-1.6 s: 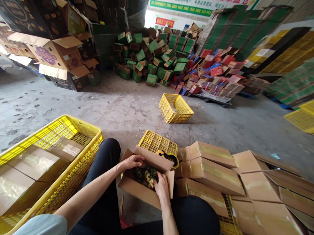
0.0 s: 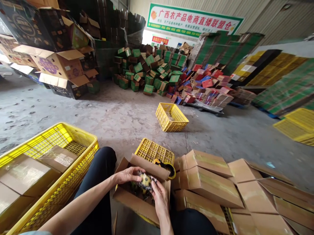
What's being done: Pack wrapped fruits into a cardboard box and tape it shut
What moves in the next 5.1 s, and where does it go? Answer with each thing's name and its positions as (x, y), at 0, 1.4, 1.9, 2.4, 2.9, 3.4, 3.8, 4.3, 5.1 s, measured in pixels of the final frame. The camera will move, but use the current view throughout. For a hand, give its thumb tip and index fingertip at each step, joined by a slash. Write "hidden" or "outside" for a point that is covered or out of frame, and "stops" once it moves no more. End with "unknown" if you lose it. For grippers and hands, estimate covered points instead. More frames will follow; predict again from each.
left hand: (141, 179)/(145, 173) (142, 181)/(146, 170) (144, 181)/(146, 179) (143, 185)/(148, 180) (143, 178)/(147, 172) (144, 179)/(146, 178) (143, 182)/(147, 178) (144, 180)/(148, 179) (144, 181)/(145, 179)
right hand: (153, 181)/(150, 176) (151, 186)/(149, 180) (152, 184)/(151, 184) (152, 182)/(153, 174) (154, 182)/(151, 180) (158, 181)/(152, 180) (155, 182)/(148, 183) (152, 183)/(150, 178) (152, 183)/(150, 182)

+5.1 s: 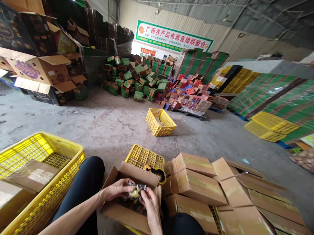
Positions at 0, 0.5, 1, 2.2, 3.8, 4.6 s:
yellow fruit in black-patterned plastic wrap: (135, 192) (135, 188) (138, 184) (135, 188) (132, 193) (137, 187)

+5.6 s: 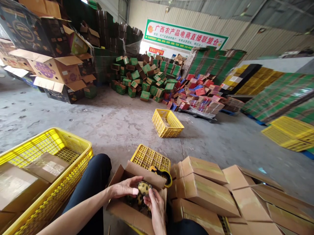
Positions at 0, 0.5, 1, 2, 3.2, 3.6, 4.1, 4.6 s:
yellow fruit in black-patterned plastic wrap: (143, 189) (140, 190) (141, 192) (139, 193) (138, 193) (140, 194) (138, 190) (140, 192)
left hand: (137, 192)/(144, 178) (139, 185)/(141, 188) (139, 187)/(142, 178) (140, 188)/(137, 191) (138, 192)/(140, 189) (138, 189)/(141, 179) (137, 177)/(139, 186) (137, 189)/(139, 183)
right hand: (149, 188)/(147, 187) (147, 189)/(145, 185) (148, 190)/(145, 188) (143, 192)/(144, 185) (145, 191)/(146, 183) (147, 191)/(145, 188) (144, 194)/(145, 195) (151, 191)/(150, 185)

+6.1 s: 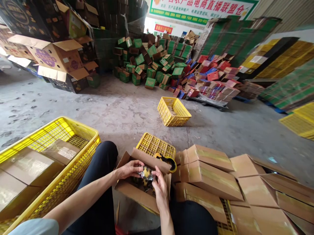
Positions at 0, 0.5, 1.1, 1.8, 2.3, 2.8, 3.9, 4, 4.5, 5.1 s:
yellow fruit in black-patterned plastic wrap: (146, 174) (147, 173) (144, 175) (147, 175) (149, 175) (145, 176) (136, 173) (136, 172) (136, 178) hidden
right hand: (152, 179)/(152, 173) (150, 175)/(151, 168) (150, 177)/(149, 173) (152, 175)/(156, 167) (149, 177)/(151, 171) (147, 179)/(148, 170) (155, 176)/(154, 176) (151, 178)/(151, 179) (156, 176)/(155, 173) (161, 174)/(159, 168)

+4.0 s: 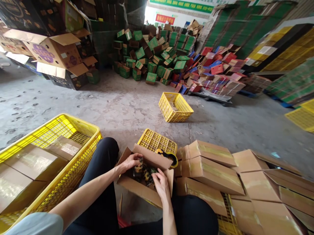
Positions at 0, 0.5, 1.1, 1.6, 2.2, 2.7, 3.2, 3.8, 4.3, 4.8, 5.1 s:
green fruit in black-patterned plastic wrap: (153, 173) (153, 172) (150, 168) (150, 169) (152, 168) (151, 170) (151, 169) (147, 170) stops
left hand: (141, 165)/(143, 158) (142, 162)/(144, 157) (146, 164)/(145, 162) (145, 162)/(143, 163) (146, 161)/(147, 157) (146, 163)/(146, 162) (144, 156)/(143, 156) (145, 161)/(145, 162) (144, 166)/(146, 159) (145, 169)/(148, 160) (145, 163)/(149, 162)
right hand: (153, 174)/(153, 175) (158, 171)/(157, 169) (163, 170)/(161, 164) (158, 170)/(157, 171) (159, 170)/(158, 170) (160, 169)/(158, 169) (161, 169)/(160, 169) (149, 176)/(151, 178) (156, 168)/(156, 162) unknown

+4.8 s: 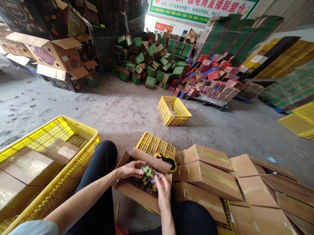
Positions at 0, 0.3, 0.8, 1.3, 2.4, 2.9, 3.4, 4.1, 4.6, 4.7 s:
left hand: (143, 173)/(147, 164) (144, 168)/(147, 166) (142, 170)/(145, 156) (143, 173)/(145, 154) (142, 172)/(146, 157) (142, 176)/(148, 162) (144, 177)/(150, 170) (144, 183)/(148, 172) (143, 174)/(147, 162) (142, 175)/(147, 163)

